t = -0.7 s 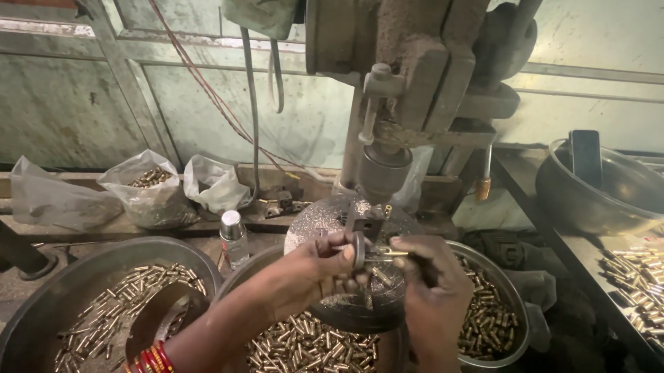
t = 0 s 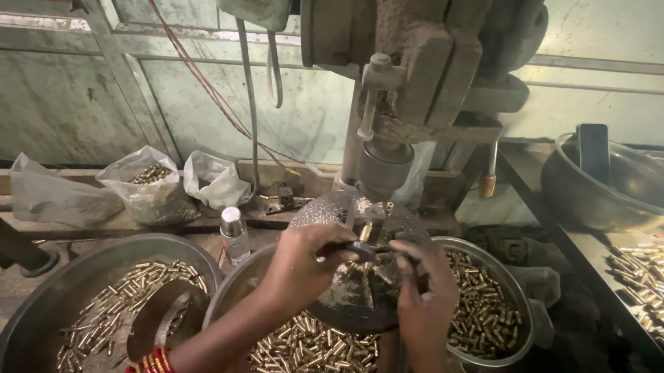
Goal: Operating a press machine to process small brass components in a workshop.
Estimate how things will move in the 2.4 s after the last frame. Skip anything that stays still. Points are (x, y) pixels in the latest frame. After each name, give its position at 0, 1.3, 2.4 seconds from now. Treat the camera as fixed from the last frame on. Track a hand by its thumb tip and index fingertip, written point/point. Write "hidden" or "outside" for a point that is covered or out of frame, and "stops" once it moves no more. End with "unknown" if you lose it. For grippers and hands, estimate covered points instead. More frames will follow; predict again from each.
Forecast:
round metal holding jig: (360, 250) (356, 241) (347, 257)
left hand: (353, 255)/(358, 241) (365, 249)/(352, 188) (350, 272)/(358, 249)
right hand: (398, 260)/(396, 244) (454, 128)/(459, 116) (434, 274)/(435, 273)

